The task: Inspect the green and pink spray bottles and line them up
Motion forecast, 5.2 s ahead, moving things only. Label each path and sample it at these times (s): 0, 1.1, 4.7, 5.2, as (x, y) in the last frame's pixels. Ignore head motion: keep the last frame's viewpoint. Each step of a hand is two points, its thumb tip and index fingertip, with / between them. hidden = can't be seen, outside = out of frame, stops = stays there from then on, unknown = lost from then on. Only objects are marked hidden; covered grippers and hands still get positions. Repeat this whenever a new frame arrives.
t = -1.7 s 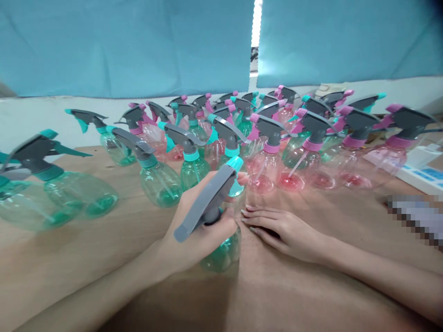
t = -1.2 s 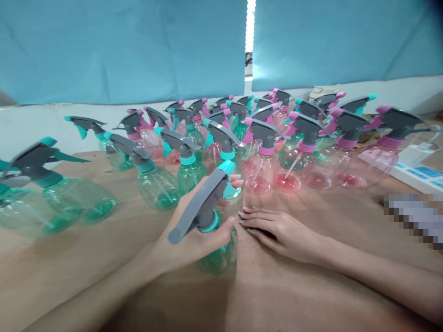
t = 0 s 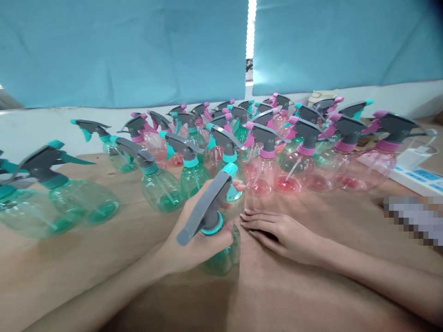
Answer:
green spray bottle with grey trigger head: (217, 231) (224, 232) (227, 236) (228, 236)
left hand: (230, 222)/(243, 185) (242, 221)/(245, 188) (243, 217)/(247, 192) unknown

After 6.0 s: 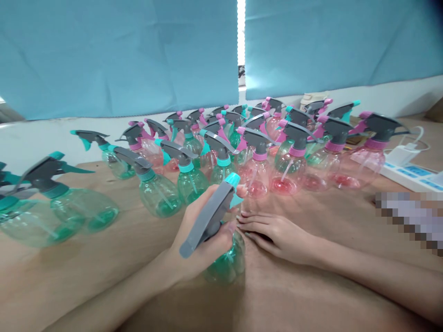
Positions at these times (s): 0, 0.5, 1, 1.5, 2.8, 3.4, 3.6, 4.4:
green spray bottle with grey trigger head: (221, 239) (221, 240) (218, 236) (172, 262) (111, 211) (113, 210) (114, 209) (112, 200)
green spray bottle with grey trigger head: (154, 186) (154, 186) (154, 186) (154, 186) (154, 186) (154, 186) (154, 186) (145, 197)
left hand: (235, 226)/(244, 200) (231, 224)/(237, 212) (229, 217)/(235, 195) (184, 235)/(189, 205) (18, 249)/(37, 236) (89, 207)/(65, 206) (85, 212)/(63, 209) (71, 237)/(73, 228)
right hand: (251, 237)/(235, 230) (251, 236)/(235, 229) (250, 243)/(237, 231) (169, 318)/(180, 243) (94, 224)/(115, 187) (99, 222)/(118, 183) (102, 220)/(119, 181) (101, 187)/(111, 176)

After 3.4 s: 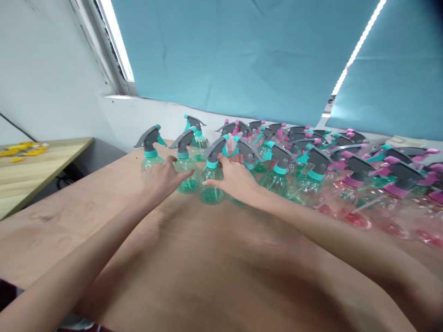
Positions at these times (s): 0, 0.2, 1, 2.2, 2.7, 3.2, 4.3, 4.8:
green spray bottle with grey trigger head: (247, 172) (247, 172) (244, 176) (278, 234) (306, 225) (311, 230) (316, 231) (318, 233)
left hand: (193, 169)/(173, 162) (192, 171)/(172, 164) (201, 185)/(191, 180) (316, 246)/(305, 224) (353, 240)/(338, 198) (382, 219)/(381, 205) (364, 220)/(366, 210) (364, 224)/(366, 212)
right hand: (205, 182)/(218, 158) (206, 182)/(219, 157) (250, 156)/(250, 151) (365, 194)/(346, 163) (339, 279)/(314, 213) (337, 285)/(315, 213) (331, 277)/(304, 225) (332, 275)/(306, 226)

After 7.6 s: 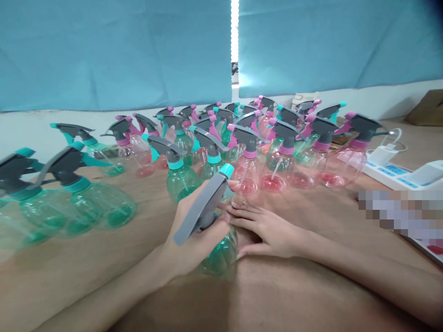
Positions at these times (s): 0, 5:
right hand: (239, 262)/(226, 219) (256, 241)/(244, 213)

